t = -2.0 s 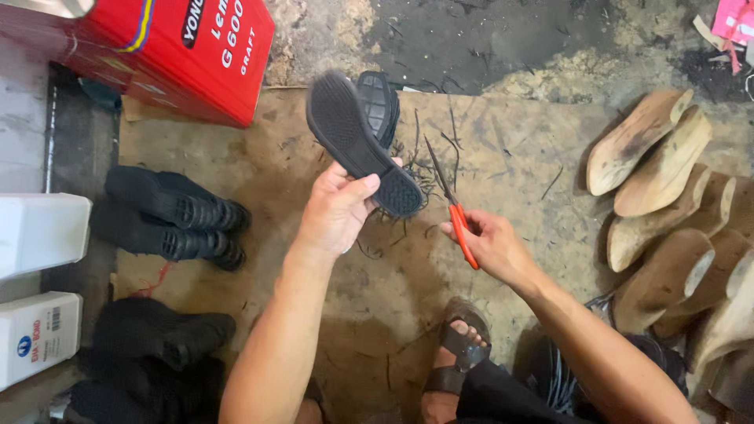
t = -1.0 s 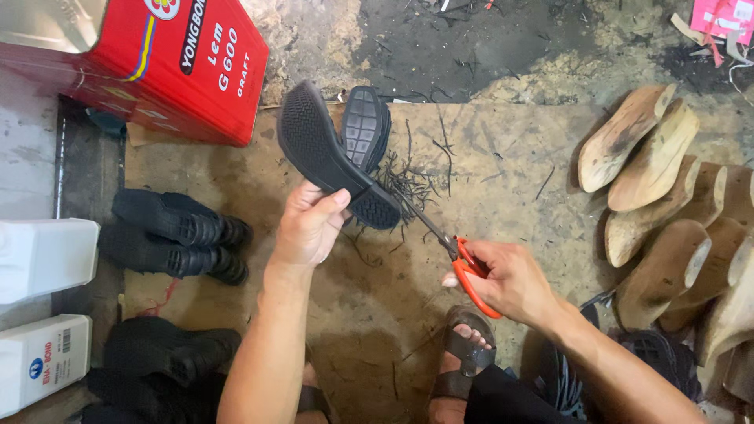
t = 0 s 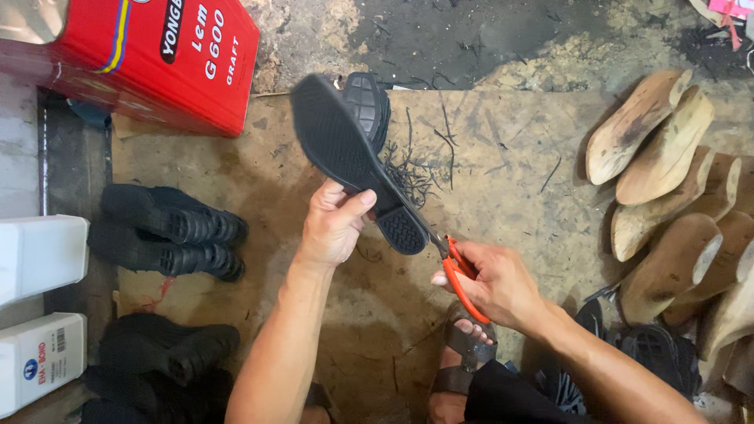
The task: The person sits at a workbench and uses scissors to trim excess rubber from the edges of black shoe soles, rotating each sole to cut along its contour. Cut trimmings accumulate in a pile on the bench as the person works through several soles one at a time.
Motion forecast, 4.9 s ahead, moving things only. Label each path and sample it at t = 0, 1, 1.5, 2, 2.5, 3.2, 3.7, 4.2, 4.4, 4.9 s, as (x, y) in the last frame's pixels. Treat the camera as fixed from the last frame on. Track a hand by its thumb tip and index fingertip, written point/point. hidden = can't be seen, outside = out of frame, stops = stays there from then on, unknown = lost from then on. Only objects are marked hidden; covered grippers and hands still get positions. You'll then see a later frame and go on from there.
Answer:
orange-handled scissors: (442, 246) (446, 239) (440, 232) (433, 229) (435, 225) (446, 230) (440, 213) stops
black rubber shoe sole: (357, 165) (383, 180) (371, 172) (371, 170) (378, 175) (393, 176) (387, 187) (389, 184) (391, 191) (396, 201)
left hand: (370, 197)/(371, 175) (398, 205)/(398, 183) (375, 182)/(375, 163) (379, 183)/(377, 163) (389, 188)/(389, 167) (380, 180)/(376, 149) (378, 185)/(373, 151) (379, 186)/(376, 157) (383, 192)/(381, 161) (387, 203)/(389, 171)
right hand: (436, 278)/(455, 265) (441, 263)/(447, 249) (432, 262)/(438, 242) (436, 255)/(437, 238) (430, 247)/(435, 234) (435, 263)/(438, 248) (426, 251)/(453, 229) (431, 253)/(459, 234) (428, 253)/(457, 229) (430, 253)/(467, 239)

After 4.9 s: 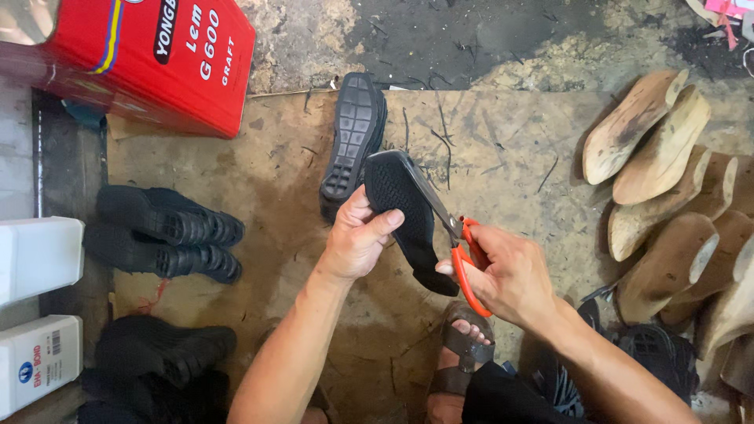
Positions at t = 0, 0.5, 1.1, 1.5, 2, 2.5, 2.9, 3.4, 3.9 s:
orange-handled scissors: (455, 228) (470, 236) (474, 249) (473, 255) (554, 175) (471, 227) (457, 239) (457, 241) (455, 246)
black rubber shoe sole: (406, 214) (414, 224) (386, 228) (385, 235) (490, 210) (334, 153) (338, 159) (344, 160) (335, 160)
left hand: (397, 217)/(399, 184) (408, 229)/(412, 199) (373, 224)/(385, 195) (376, 233)/(390, 206) (446, 256)/(455, 236) (365, 187)/(347, 143) (353, 190)/(339, 151) stops
right hand: (442, 267)/(478, 253) (457, 275)/(485, 257) (467, 295)/(488, 264) (469, 294)/(493, 279) (500, 217)/(506, 220) (458, 264)/(470, 241) (444, 279)/(475, 261) (445, 280)/(481, 264) (446, 284)/(479, 269)

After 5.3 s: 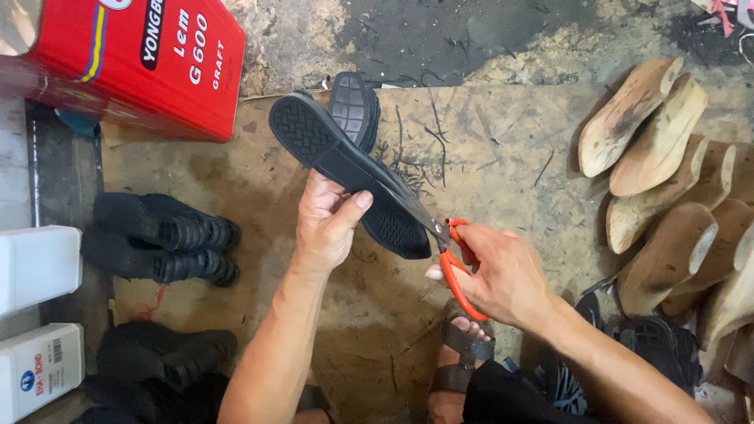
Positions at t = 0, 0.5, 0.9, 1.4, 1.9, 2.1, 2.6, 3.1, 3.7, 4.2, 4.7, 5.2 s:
orange-handled scissors: (442, 232) (442, 235) (441, 237) (439, 233) (439, 234) (442, 230) (449, 235) (447, 220) (462, 239) (455, 244) (459, 255) (462, 219)
black rubber shoe sole: (351, 174) (360, 176) (375, 183) (390, 211) (389, 217) (402, 228) (382, 192) (418, 222) (385, 223) (370, 226) (379, 237) (367, 237)
left hand: (369, 197)/(353, 157) (375, 202)/(366, 161) (370, 198)/(375, 167) (390, 202)/(385, 167) (391, 203)/(390, 177) (401, 217)/(405, 188) (354, 182)/(370, 171) (396, 208)/(405, 184) (376, 217)/(384, 187) (359, 225)/(374, 192) (357, 240)/(376, 208) (343, 187)/(389, 180)
right hand: (431, 274)/(460, 247) (435, 274)/(465, 253) (435, 274)/(454, 253) (431, 276)/(455, 249) (432, 271)/(452, 257) (435, 267)/(454, 246) (443, 269)/(452, 254) (431, 257)/(455, 228) (455, 283)/(485, 265) (449, 291)/(473, 256) (468, 294)/(500, 274) (455, 259)/(485, 236)

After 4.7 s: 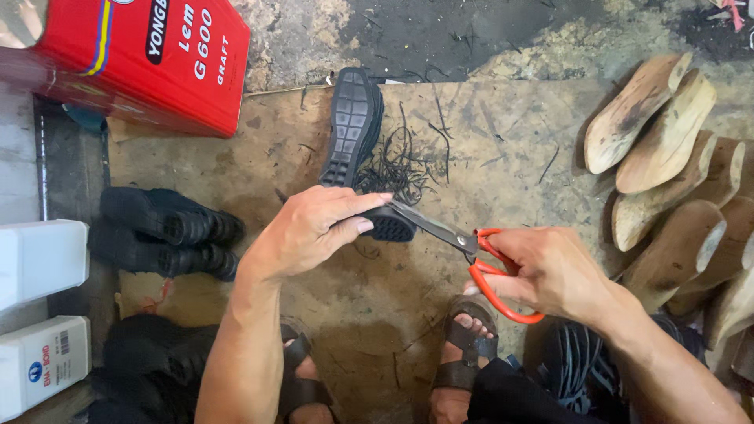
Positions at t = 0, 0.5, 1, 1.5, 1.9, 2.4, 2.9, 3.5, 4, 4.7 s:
orange-handled scissors: (467, 244) (469, 209) (463, 207) (472, 204) (471, 203) (474, 198) (468, 199) (470, 205) (466, 217) (462, 237)
black rubber shoe sole: (386, 224) (374, 224) (399, 234) (393, 235) (371, 246) (250, 79) (271, 144) stops
black rubber shoe sole: (346, 131) (346, 131) (346, 131) (346, 131) (346, 131) (346, 131) (346, 131) (343, 140) (352, 157) (330, 142)
left hand: (364, 228)/(383, 196) (350, 175)/(396, 169) (379, 183)/(424, 205) (381, 183)/(428, 213) (368, 187)/(409, 209) (252, 124)/(175, 89) (303, 154)/(266, 123) (315, 139)/(321, 128) (367, 178)/(370, 143) (360, 190)/(356, 146)
right hand: (475, 283)/(508, 263) (461, 249)/(492, 226) (459, 242)/(487, 217) (466, 240)/(493, 218) (474, 240)/(501, 212) (474, 229)/(499, 215) (462, 227)/(484, 216) (464, 234)/(485, 228) (455, 254)/(477, 231) (460, 278)/(484, 258)

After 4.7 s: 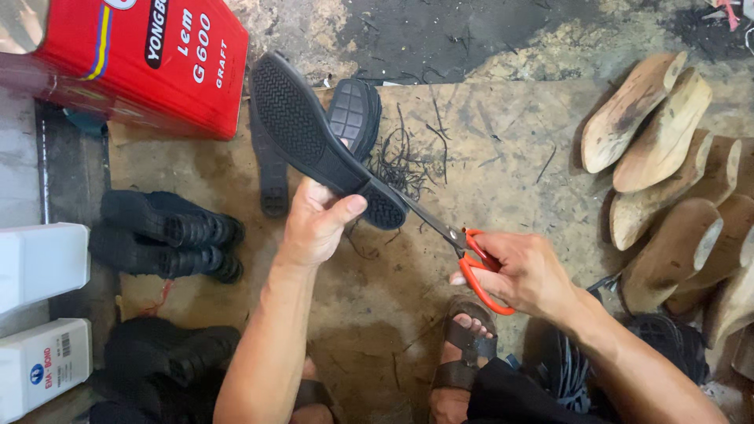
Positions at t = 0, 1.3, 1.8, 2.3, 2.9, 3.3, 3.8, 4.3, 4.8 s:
orange-handled scissors: (457, 239) (441, 239) (441, 233) (442, 228) (453, 232) (458, 218) (456, 224) (461, 221) (458, 231)
black rubber shoe sole: (324, 146) (369, 178) (386, 184) (385, 188) (394, 184) (381, 187) (406, 209) (402, 210) (371, 216)
left hand: (354, 193)/(351, 150) (385, 199)/(384, 179) (395, 204)/(397, 185) (395, 205)/(401, 189) (404, 209)/(404, 183) (370, 191)/(365, 156) (398, 212)/(398, 179) (393, 215)/(400, 185) (359, 212)/(372, 187)
right hand: (456, 280)/(480, 260) (441, 269)/(439, 261) (439, 258)/(437, 228) (439, 254)/(441, 234) (450, 277)/(443, 259) (446, 258)/(467, 241) (441, 265)/(473, 247) (451, 261)/(480, 246) (454, 279)/(478, 245)

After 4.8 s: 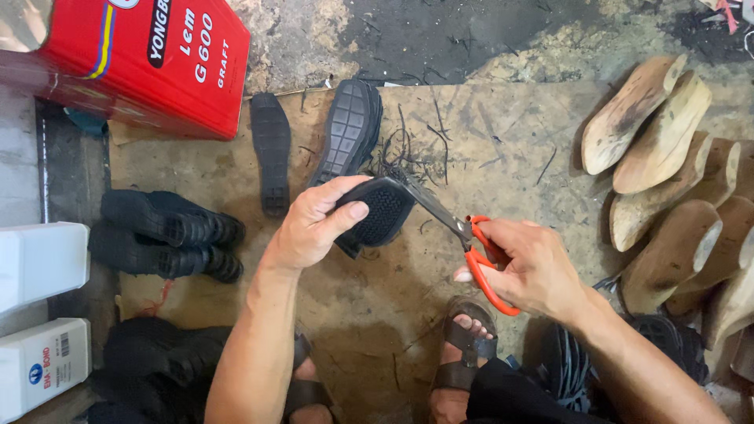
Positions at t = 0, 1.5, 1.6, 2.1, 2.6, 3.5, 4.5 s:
orange-handled scissors: (463, 231) (537, 157) (527, 181) (469, 224) (454, 228) (457, 235) (450, 240)
black rubber shoe sole: (377, 214) (478, 196) (466, 204) (326, 151) (334, 159) (346, 164) (350, 174)
left hand: (365, 210)/(377, 185) (446, 253)/(461, 240) (444, 242)/(468, 227) (348, 179)/(329, 141) (353, 187)/(335, 146) (367, 200)/(350, 155) (359, 194)/(347, 155)
right hand: (459, 279)/(483, 245) (488, 207)/(496, 209) (482, 225)/(489, 221) (459, 265)/(493, 247) (440, 271)/(475, 250) (447, 274)/(481, 255) (444, 281)/(467, 258)

